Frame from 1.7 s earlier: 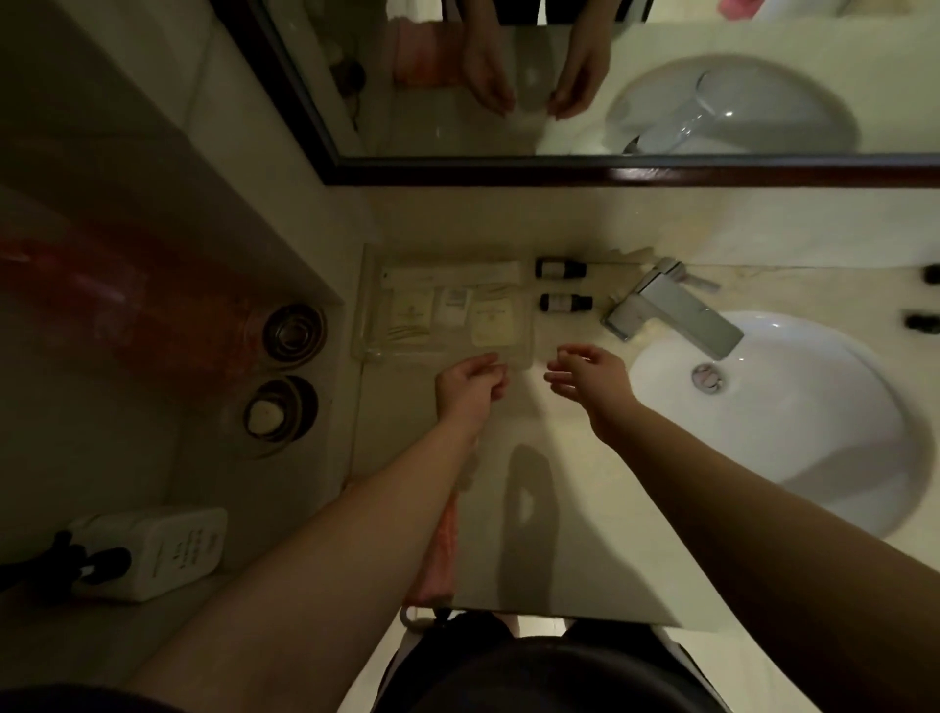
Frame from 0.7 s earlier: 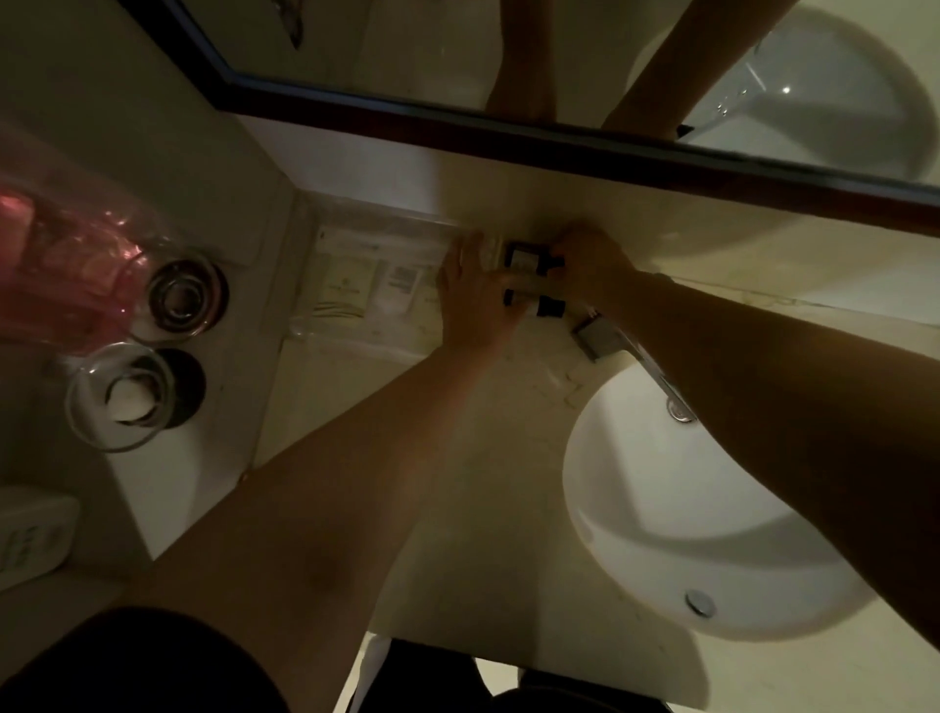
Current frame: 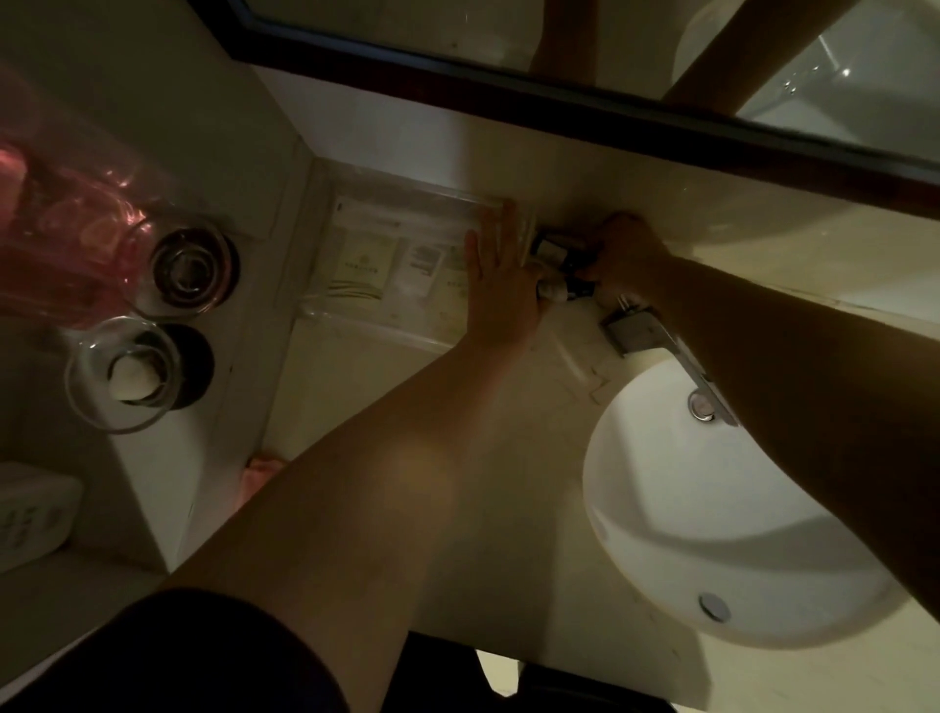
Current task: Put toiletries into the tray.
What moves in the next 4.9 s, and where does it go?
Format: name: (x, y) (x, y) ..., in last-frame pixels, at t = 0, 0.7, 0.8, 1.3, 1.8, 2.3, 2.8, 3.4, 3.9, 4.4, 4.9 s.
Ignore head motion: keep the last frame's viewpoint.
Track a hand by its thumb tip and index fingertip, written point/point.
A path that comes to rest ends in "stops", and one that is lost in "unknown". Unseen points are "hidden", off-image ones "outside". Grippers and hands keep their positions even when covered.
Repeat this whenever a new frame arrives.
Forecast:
small dark bottle with white label: (558, 288) (517, 271) (481, 269) (395, 295) (359, 258) (328, 198) (317, 166) (307, 145) stops
small dark bottle with white label: (560, 251) (567, 264) (532, 278) (465, 290) (452, 277) (393, 193) (354, 162) (337, 150) stops
left hand: (555, 286)/(537, 274) (510, 289)/(497, 291) (480, 289)/(469, 305) (385, 309)/(382, 313) (373, 278)/(364, 285) (337, 211)/(331, 205) (317, 179)/(307, 170) (299, 171)/(302, 165) (314, 207)/(313, 211) (368, 303)/(333, 258) (466, 491)/(443, 439)
right hand: (577, 271)/(598, 246) (583, 252)/(595, 247) (554, 263)/(563, 255) (449, 308)/(460, 285) (432, 293)/(441, 268) (380, 210)/(392, 181) (346, 168)/(349, 142) (347, 159)/(346, 144) (379, 203)/(384, 188) (446, 268)/(463, 234) (586, 467)/(617, 418)

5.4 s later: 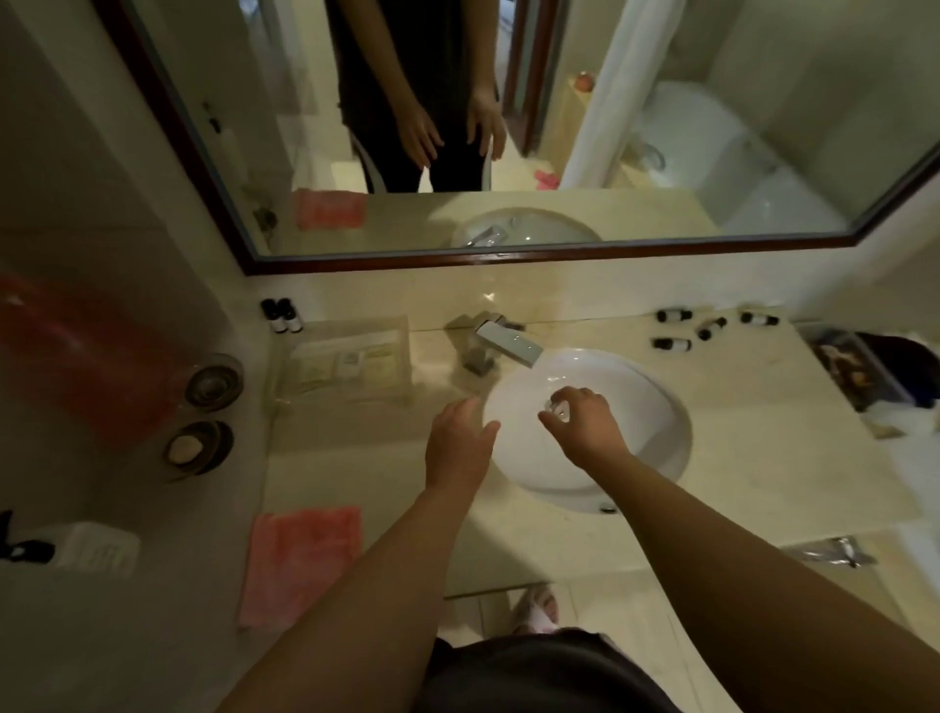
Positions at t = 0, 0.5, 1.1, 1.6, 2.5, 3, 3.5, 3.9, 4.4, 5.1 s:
small dark bottle with white label: (671, 344) (671, 344) (671, 344) (671, 344) (671, 344) (671, 344) (671, 343) (675, 340) (683, 350) (693, 348)
small dark bottle with white label: (711, 328) (711, 328) (711, 328) (711, 328) (711, 328) (711, 328) (710, 328) (706, 338) (696, 351) (705, 349)
left hand: (494, 419)/(478, 397) (626, 426)/(606, 402) (740, 434)/(710, 412) (733, 366)/(710, 348) (716, 368)/(692, 362) (689, 330)/(680, 354) (682, 339)/(674, 346) (687, 342)/(673, 337) (695, 355)/(680, 346) (715, 354)/(705, 345)
right hand: (541, 409)/(553, 397) (664, 428)/(672, 414) (796, 447)/(797, 437) (797, 383)/(799, 377) (743, 345)/(740, 346) (716, 319)/(724, 333) (706, 324)/(724, 328) (710, 337)/(710, 346) (701, 354)/(699, 347) (752, 329)/(755, 324)

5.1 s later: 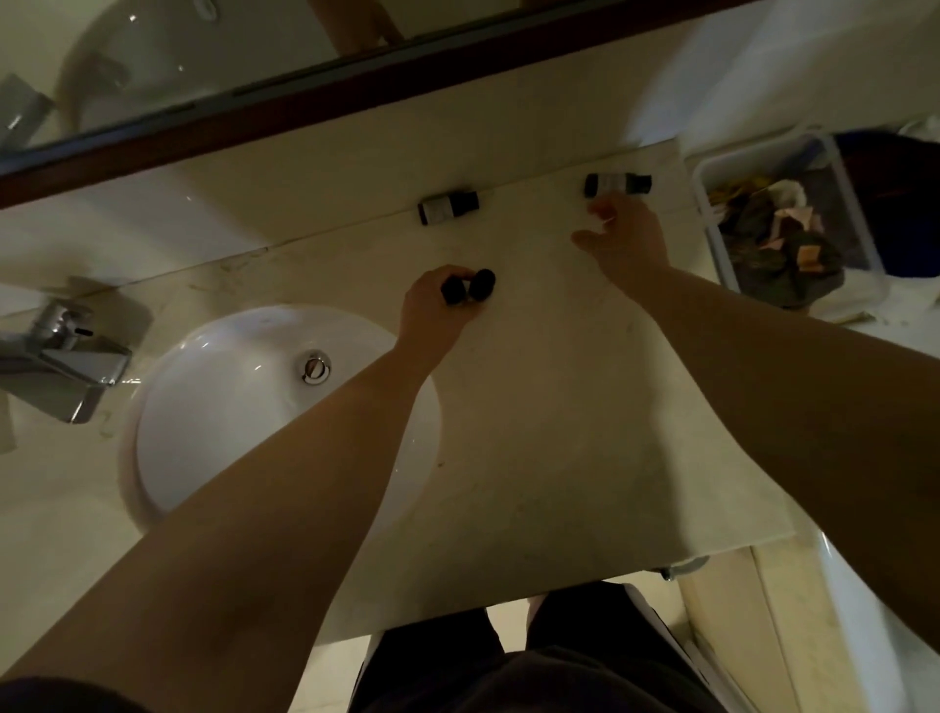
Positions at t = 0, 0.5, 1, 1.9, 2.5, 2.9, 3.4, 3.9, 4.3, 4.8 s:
small dark bottle with white label: (454, 290) (466, 284) (460, 293) (425, 293) (422, 295) (423, 295) (423, 297) (421, 298) (423, 297) (427, 293)
small dark bottle with white label: (480, 285) (495, 279) (486, 287) (448, 289) stops
small dark bottle with white label: (617, 184) (603, 187) (571, 229) (474, 281) stops
small dark bottle with white label: (448, 207) (448, 207) (448, 207) (448, 207) (448, 207) (446, 207) (484, 227) (515, 274) (499, 276) (494, 279)
left hand: (484, 301)/(474, 282) (498, 295)/(486, 280) (494, 303)/(476, 287) (455, 304)/(441, 287) (449, 301)/(432, 283) (447, 302)/(434, 286) (441, 308)/(428, 284) (446, 308)/(428, 288) (447, 307)/(430, 286) (448, 302)/(441, 283)
right hand: (576, 230)/(592, 210) (608, 209)/(616, 176) (572, 246)/(573, 226) (473, 296)/(466, 272) (465, 229)/(469, 192) (453, 226)/(463, 195) (498, 241)/(509, 231) (510, 287)/(524, 266) (495, 297)/(496, 271) (466, 295)/(473, 285)

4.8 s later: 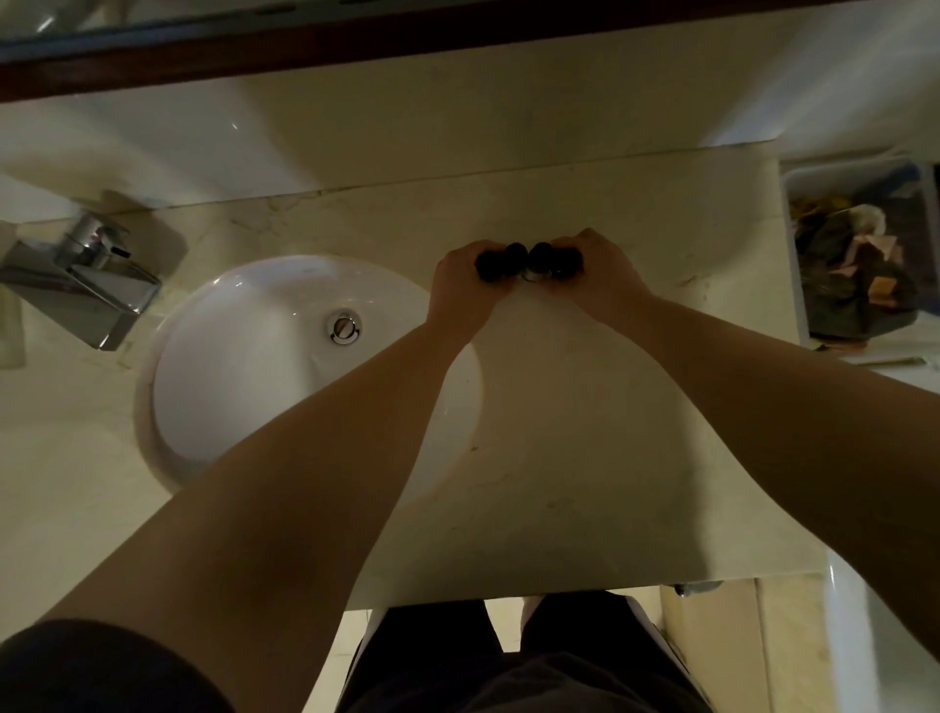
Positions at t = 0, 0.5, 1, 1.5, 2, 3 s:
small dark bottle with white label: (491, 266) (487, 282) (337, 301) outside outside outside
small dark bottle with white label: (514, 262) (514, 275) (373, 285) outside outside outside
small dark bottle with white label: (539, 260) (546, 273) (408, 290) outside outside outside
small dark bottle with white label: (566, 262) (576, 276) (455, 273) outside outside outside
left hand: (513, 279)/(508, 257) (520, 300)/(505, 272) (386, 319)/(363, 296) outside outside outside
right hand: (534, 275)/(540, 265) (537, 295)/(553, 282) (394, 324)/(417, 302) outside outside outside

